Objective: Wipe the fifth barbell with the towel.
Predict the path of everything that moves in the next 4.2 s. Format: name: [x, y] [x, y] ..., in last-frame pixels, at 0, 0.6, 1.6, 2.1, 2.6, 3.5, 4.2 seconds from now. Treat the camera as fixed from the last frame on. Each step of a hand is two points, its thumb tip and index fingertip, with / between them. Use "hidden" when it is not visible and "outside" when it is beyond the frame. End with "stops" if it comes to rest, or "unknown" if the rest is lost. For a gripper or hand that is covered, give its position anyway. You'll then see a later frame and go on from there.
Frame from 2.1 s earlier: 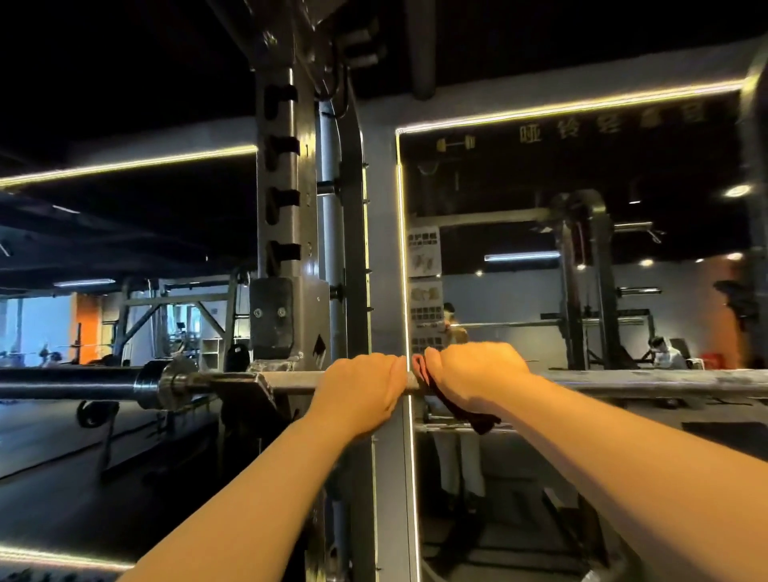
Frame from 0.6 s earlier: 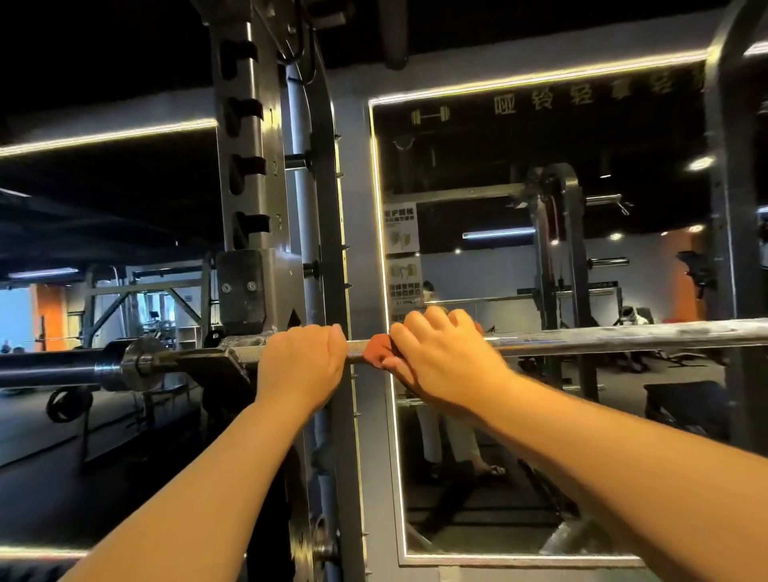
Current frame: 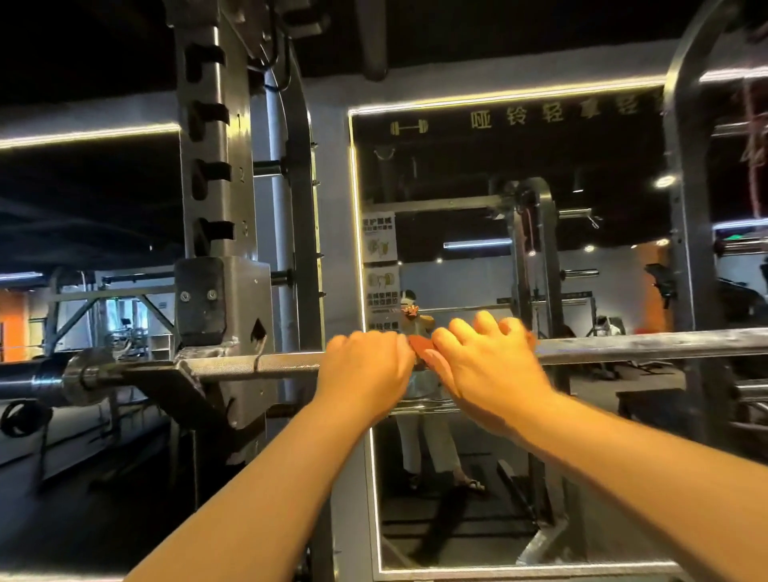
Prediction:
orange towel: [422, 348] [428, 338] [439, 344] [526, 342] [453, 377] [492, 328] [509, 329]
left hand: [403, 342]/[393, 356] [417, 336]/[399, 350] [410, 330]/[397, 352] [409, 332]/[395, 355] [407, 330]/[394, 354] [412, 333]/[397, 354] [411, 334]/[395, 352]
right hand: [430, 344]/[441, 346] [434, 348]/[438, 338] [447, 354]/[450, 344] [441, 342]/[451, 347] [427, 327]/[440, 329] [442, 376]/[439, 340] [441, 360]/[444, 341]

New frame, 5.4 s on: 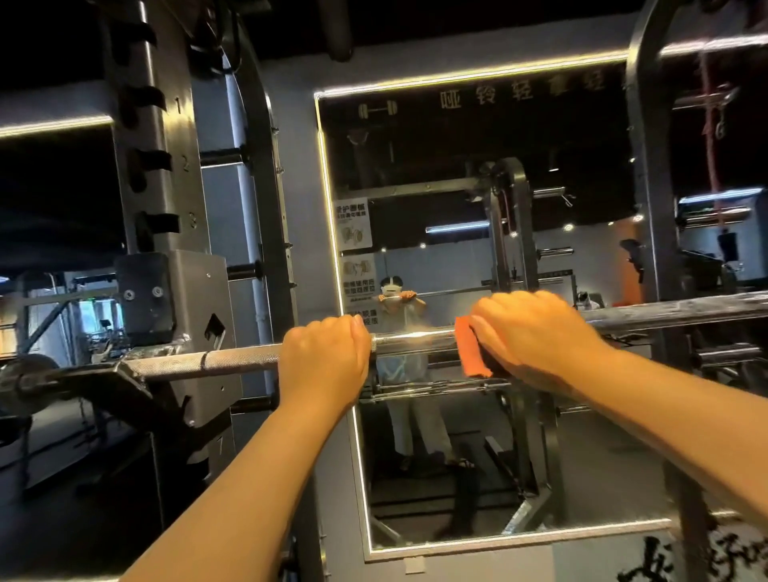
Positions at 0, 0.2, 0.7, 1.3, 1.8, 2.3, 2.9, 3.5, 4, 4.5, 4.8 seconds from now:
orange towel: [478, 348] [457, 334] [458, 338] [479, 336] [500, 339] [488, 340] [486, 343] [553, 328] [522, 331] [603, 303] [610, 303]
left hand: [358, 322]/[348, 345] [362, 325]/[355, 338] [407, 316]/[389, 338] [407, 323]/[392, 331] [408, 327]/[391, 324] [406, 315]/[391, 351] [398, 320]/[395, 348] [453, 305]/[442, 335] [455, 307]/[449, 341] [456, 315]/[443, 332] [456, 318]/[443, 335]
right hand: [466, 323]/[473, 319] [467, 326]/[473, 310] [465, 328]/[473, 310] [484, 323]/[496, 315] [508, 322]/[520, 316] [489, 322]/[496, 318] [498, 344]/[490, 321] [562, 307]/[568, 318] [537, 334]/[523, 315] [524, 337]/[517, 320] [508, 306]/[513, 318]

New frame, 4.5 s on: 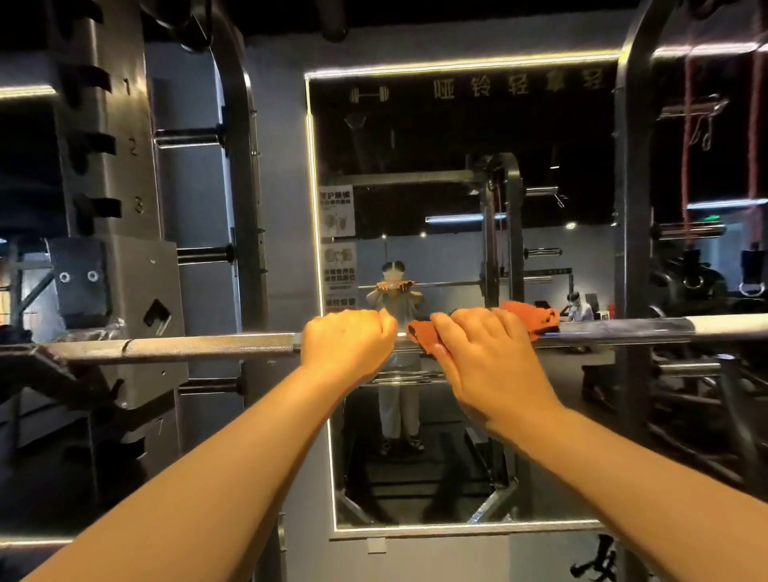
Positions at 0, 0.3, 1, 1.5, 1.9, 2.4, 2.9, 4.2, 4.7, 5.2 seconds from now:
orange towel: [518, 317] [523, 318] [543, 317] [568, 317] [508, 326] [529, 348] [502, 330] [563, 331] [591, 337] [558, 333]
left hand: [378, 318]/[369, 333] [379, 320]/[368, 337] [379, 324]/[368, 332] [379, 330]/[377, 315] [391, 309]/[378, 338] [445, 306]/[419, 333] [443, 308]/[418, 331] [461, 308]/[447, 339] [463, 305]/[448, 333] [469, 312]/[448, 328]
right hand: [438, 345]/[442, 327] [425, 314]/[436, 325] [451, 314]/[456, 328] [478, 312]/[478, 332] [522, 314]/[527, 327] [512, 305]/[527, 319] [503, 312]/[521, 325] [560, 360]/[567, 322] [601, 313]/[614, 319] [565, 322]/[561, 327]

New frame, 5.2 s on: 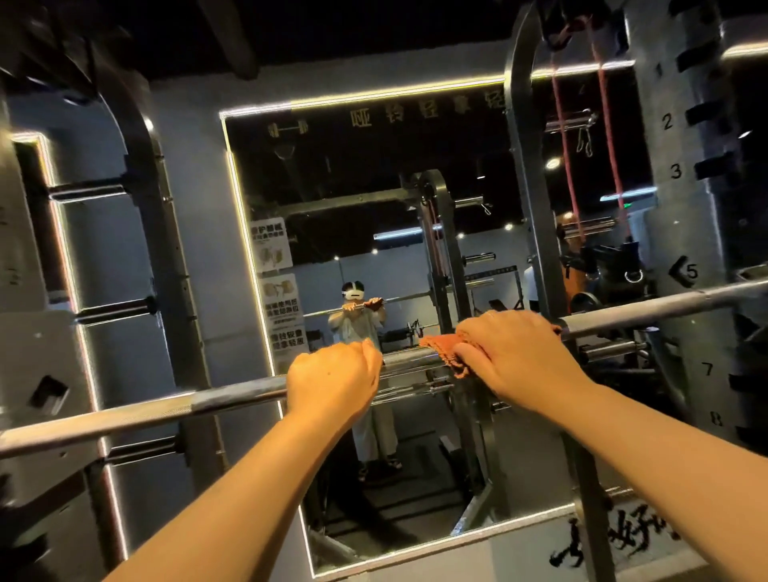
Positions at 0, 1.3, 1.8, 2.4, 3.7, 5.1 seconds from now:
orange towel: [454, 350] [472, 342] [382, 379] [361, 380] [360, 372] [186, 401]
left hand: [369, 343]/[354, 361] [321, 358]/[310, 367] [324, 366]/[311, 360] [321, 347]/[316, 349] [338, 395]/[336, 355] [212, 378]/[224, 387]
right hand: [455, 340]/[458, 343] [383, 330]/[398, 355] [369, 338]/[386, 355] [341, 336]/[369, 362] [386, 315]/[416, 353] [346, 337]/[378, 358]

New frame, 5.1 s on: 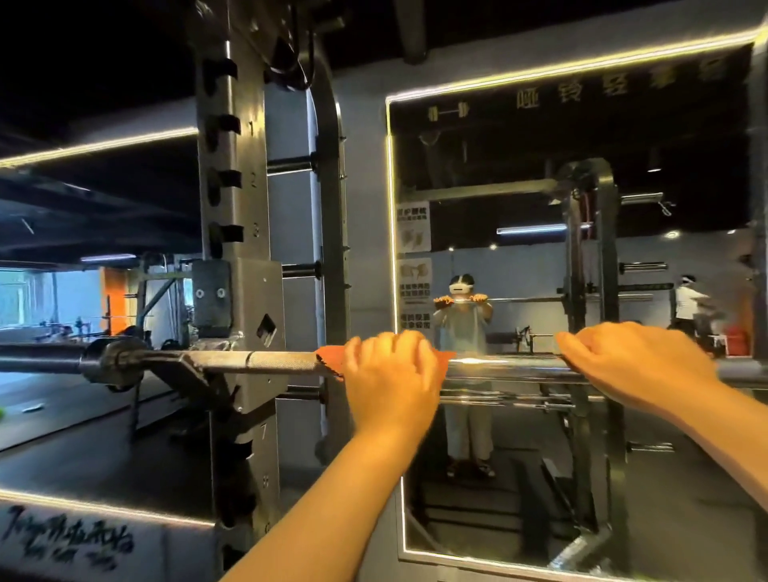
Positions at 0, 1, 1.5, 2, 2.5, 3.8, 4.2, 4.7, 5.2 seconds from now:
orange towel: [390, 359] [379, 356] [488, 362] [550, 361] [562, 361] [728, 356] [730, 368] outside outside
left hand: [417, 343]/[420, 354] [396, 339]/[399, 353] [480, 340]/[470, 358] [590, 353]/[570, 354] [617, 351]/[596, 357] outside outside/[757, 355] outside/[757, 355] outside
right hand: [555, 329]/[579, 359] [562, 323]/[589, 364] [571, 330]/[590, 361] [638, 342]/[657, 364] [654, 338]/[657, 368] outside outside outside outside

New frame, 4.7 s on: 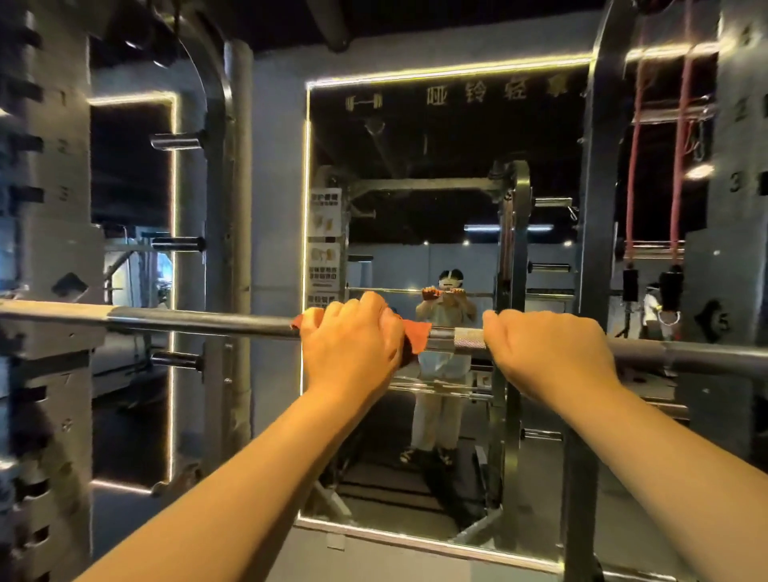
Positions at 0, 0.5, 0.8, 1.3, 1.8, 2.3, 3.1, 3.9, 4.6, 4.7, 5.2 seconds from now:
orange towel: [402, 336] [429, 351] [455, 341] [458, 333] [476, 339] [477, 343] [521, 346] [592, 343] [546, 348] [543, 352] [580, 349]
left hand: [387, 305]/[379, 321] [422, 307]/[405, 321] [443, 331]/[440, 324] [463, 322]/[460, 322] [479, 311]/[468, 327] [486, 323]/[473, 327] [523, 325]/[497, 337] [593, 350]/[584, 336] [555, 327]/[539, 336] [551, 329]/[537, 336] [550, 316]/[534, 330]
right hand: [492, 310]/[510, 335] [491, 309]/[511, 343] [496, 312]/[517, 346] [488, 309]/[507, 338] [493, 308]/[505, 336] [489, 308]/[509, 334] [593, 315]/[611, 351] [598, 312]/[610, 350] [555, 336]/[547, 337] [551, 339]/[546, 336] [608, 329]/[605, 344]

